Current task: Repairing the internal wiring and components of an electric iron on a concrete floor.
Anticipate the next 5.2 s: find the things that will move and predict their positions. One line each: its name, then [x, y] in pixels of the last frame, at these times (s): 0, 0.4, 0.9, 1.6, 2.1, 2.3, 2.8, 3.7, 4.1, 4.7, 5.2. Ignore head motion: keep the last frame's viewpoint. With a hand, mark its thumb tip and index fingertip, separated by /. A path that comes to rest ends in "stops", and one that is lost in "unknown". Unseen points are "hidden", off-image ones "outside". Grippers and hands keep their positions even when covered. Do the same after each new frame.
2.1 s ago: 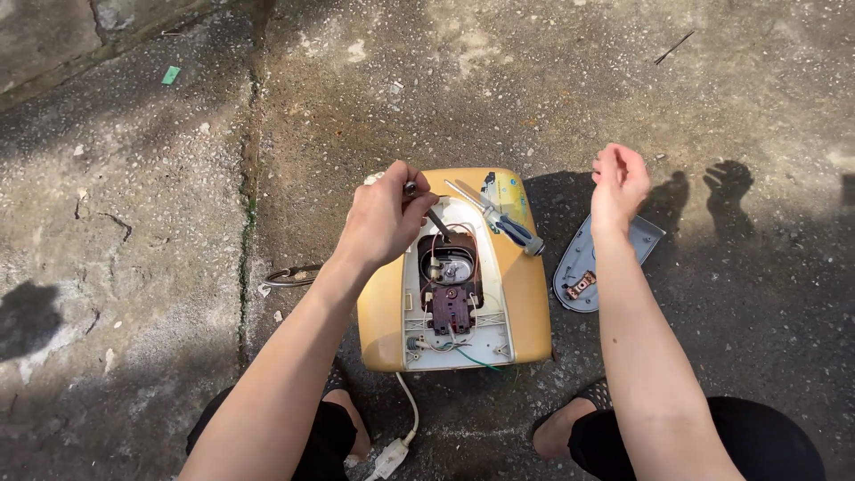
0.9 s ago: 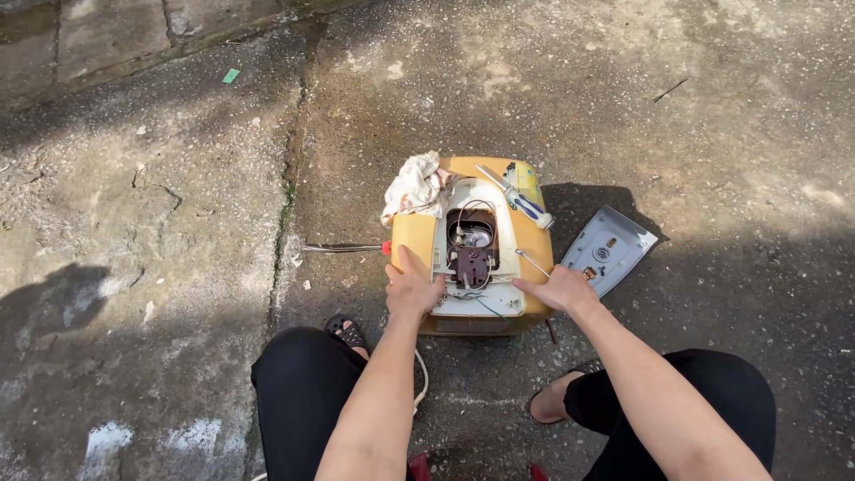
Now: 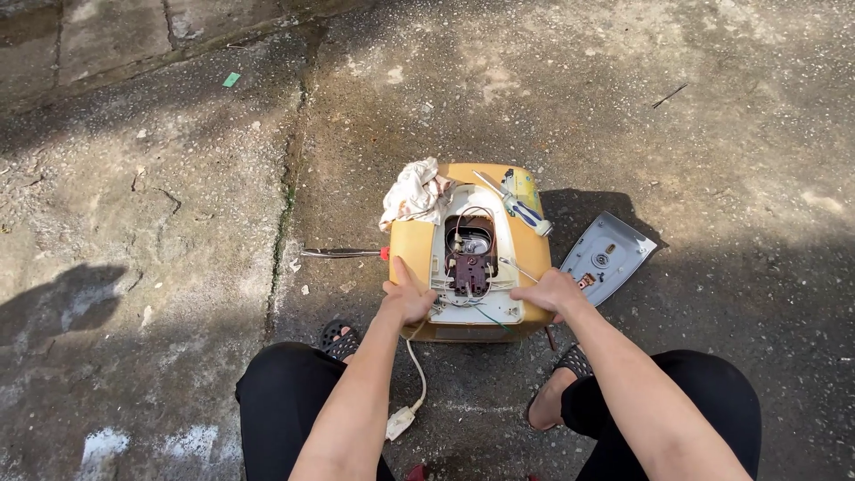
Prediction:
small metal wrench: [526, 273] [537, 275] [530, 281] [519, 283] [453, 179] [443, 181] [429, 184] [444, 212] [444, 261] stops
left hand: [435, 293]/[396, 259] [452, 305]/[409, 274] [444, 297]/[406, 259] [428, 298]/[399, 254] [468, 183]/[465, 202] [451, 186]/[457, 192] [432, 193]/[428, 200] [438, 222]/[432, 227] [433, 277]/[429, 273] [439, 276]/[437, 259] [446, 290]/[445, 264]
right hand: [506, 296]/[544, 286] [523, 295]/[561, 284] [518, 301]/[559, 296] [511, 294]/[546, 300] [465, 208]/[467, 213] [447, 213]/[456, 215] [468, 250]/[464, 246] [459, 240]/[464, 236] [468, 330]/[481, 272] [484, 299]/[482, 272] [482, 296]/[486, 276]

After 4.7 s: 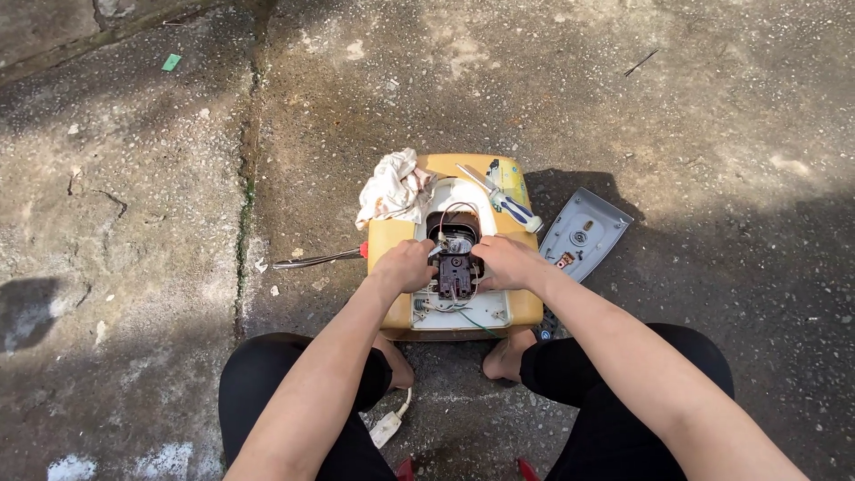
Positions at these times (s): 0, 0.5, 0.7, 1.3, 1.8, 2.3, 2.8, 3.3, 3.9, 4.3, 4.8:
small metal wrench: [436, 250] [439, 252] [439, 254] [432, 246] [426, 238] [431, 240] [435, 230] stops
left hand: [433, 269]/[428, 250] [440, 282]/[436, 255] [433, 284]/[438, 253] [432, 260]/[438, 250] [433, 254]/[435, 246] [436, 258]/[430, 251] [435, 246]/[432, 244] stops
right hand: [481, 290]/[477, 261] [480, 288]/[481, 266] [462, 311]/[459, 252] [464, 297]/[458, 249] [461, 299]/[457, 248] [473, 308]/[469, 272] [482, 261]/[471, 254] [469, 246]/[468, 248] [462, 237]/[467, 245] [461, 242]/[467, 249] [457, 249]/[464, 249]

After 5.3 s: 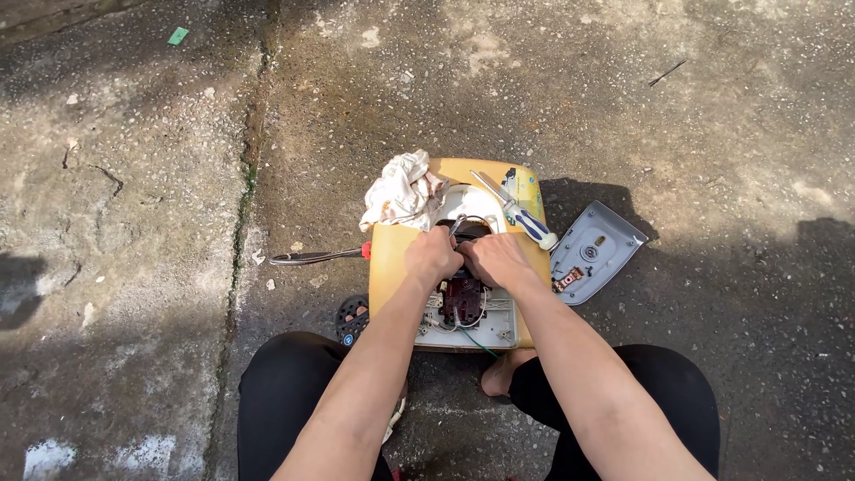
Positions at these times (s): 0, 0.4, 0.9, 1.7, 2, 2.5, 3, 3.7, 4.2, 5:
left hand: [453, 254]/[452, 252] [453, 244]/[445, 248] [449, 256]/[441, 253] [454, 258]/[440, 255] [451, 255]/[442, 256] [453, 254]/[440, 257] [451, 250]/[441, 256] [455, 235]/[450, 238] [453, 244]/[440, 239] [456, 242]/[440, 245]

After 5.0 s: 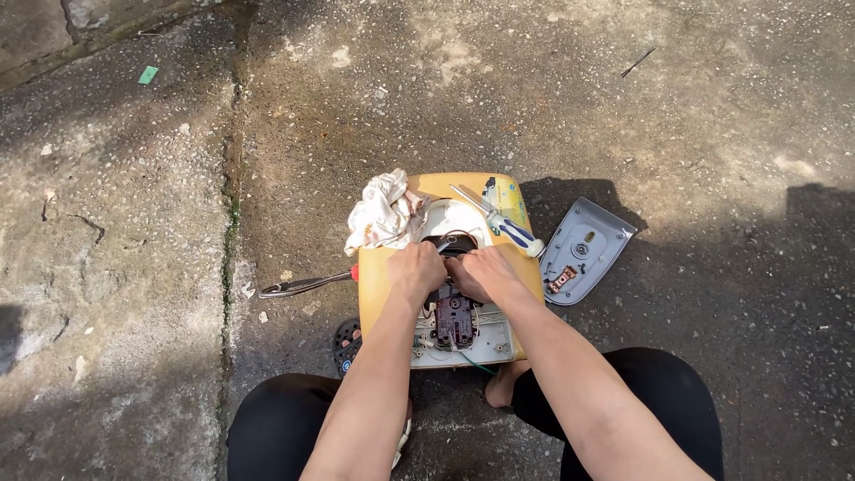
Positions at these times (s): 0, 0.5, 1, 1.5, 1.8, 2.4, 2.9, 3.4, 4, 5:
left hand: [441, 259]/[425, 262] [435, 254]/[417, 255] [439, 280]/[418, 274] [434, 277]/[440, 253] [440, 278]/[441, 275] [440, 276]/[437, 275] [440, 265]/[434, 272] [429, 266]/[430, 273] [443, 269]/[433, 265] [431, 262]/[443, 266]

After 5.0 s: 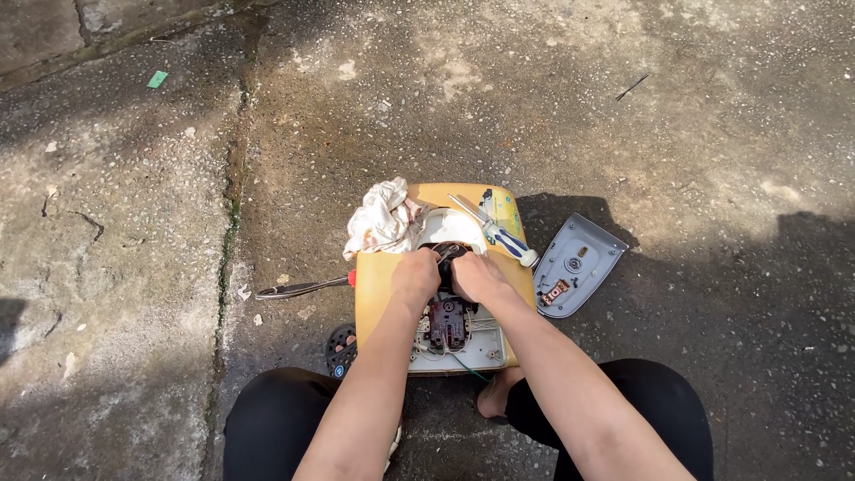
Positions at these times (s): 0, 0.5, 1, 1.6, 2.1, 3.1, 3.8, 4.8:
left hand: [428, 266]/[440, 270] [425, 267]/[428, 276] [426, 268]/[425, 268] stops
right hand: [461, 279]/[465, 282] [463, 275]/[465, 282] [453, 275]/[461, 284] [476, 262]/[478, 273] [470, 264]/[456, 261] [485, 259]/[473, 254] [471, 267]/[461, 275] [482, 281]/[480, 272]

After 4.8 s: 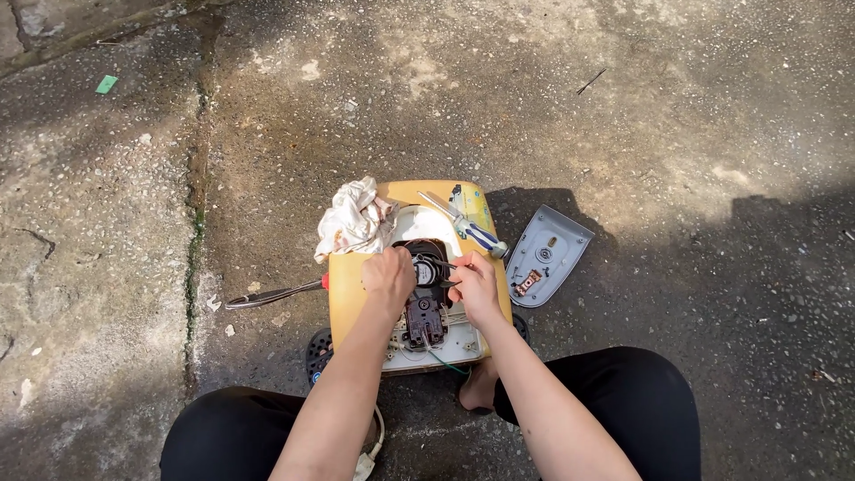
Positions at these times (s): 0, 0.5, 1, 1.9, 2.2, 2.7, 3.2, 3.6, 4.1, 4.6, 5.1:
small metal wrench: [406, 250] [411, 253] [410, 249] hidden hidden hidden [404, 240] [395, 231] stops
left hand: [397, 264]/[397, 269] [394, 266]/[396, 268] [395, 263]/[394, 266] [412, 271]/[415, 255] [412, 277]/[417, 260] [402, 274]/[409, 261] [386, 252]/[395, 246] [405, 258]/[381, 236] [398, 264]/[381, 239] stops
right hand: [454, 277]/[452, 269] [440, 271]/[420, 262] [428, 264]/[432, 273] [426, 261]/[424, 263] [423, 264]/[425, 270] [426, 266]/[427, 274] [418, 266]/[428, 273] [421, 268]/[427, 274] [418, 266]/[423, 261] [420, 277]/[419, 275] [430, 273]/[414, 276]

